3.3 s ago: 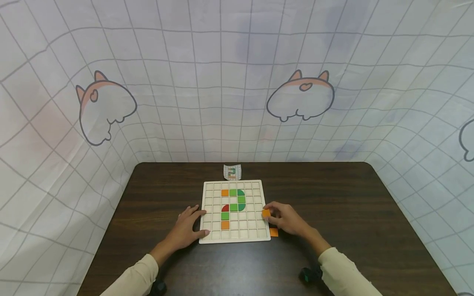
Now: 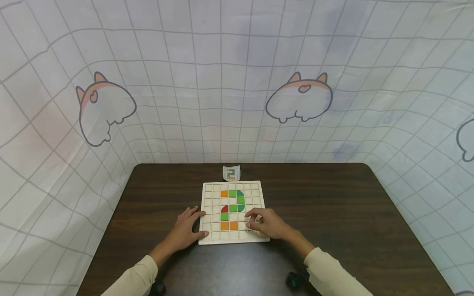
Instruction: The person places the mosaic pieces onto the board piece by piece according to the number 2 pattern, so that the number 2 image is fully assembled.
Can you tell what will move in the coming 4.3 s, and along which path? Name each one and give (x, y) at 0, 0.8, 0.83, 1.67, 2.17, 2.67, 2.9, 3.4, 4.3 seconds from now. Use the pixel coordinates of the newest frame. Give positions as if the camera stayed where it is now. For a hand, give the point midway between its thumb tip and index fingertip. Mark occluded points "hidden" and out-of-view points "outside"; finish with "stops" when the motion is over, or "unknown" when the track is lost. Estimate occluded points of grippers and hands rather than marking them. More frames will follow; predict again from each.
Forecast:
orange square mosaic tile: hidden (273, 233) (273, 233) (274, 230) (272, 225) (259, 226) (254, 225) (246, 224) (243, 225)
right hand: (245, 219) (269, 227) (269, 228) (270, 228) (266, 223) (258, 224) (253, 223) (245, 222) (242, 223)

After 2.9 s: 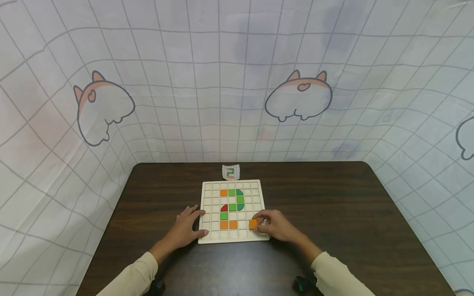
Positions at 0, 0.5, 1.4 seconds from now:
orange square mosaic tile: (253, 224) (245, 223) (243, 224)
right hand: (252, 222) (245, 221) (241, 222)

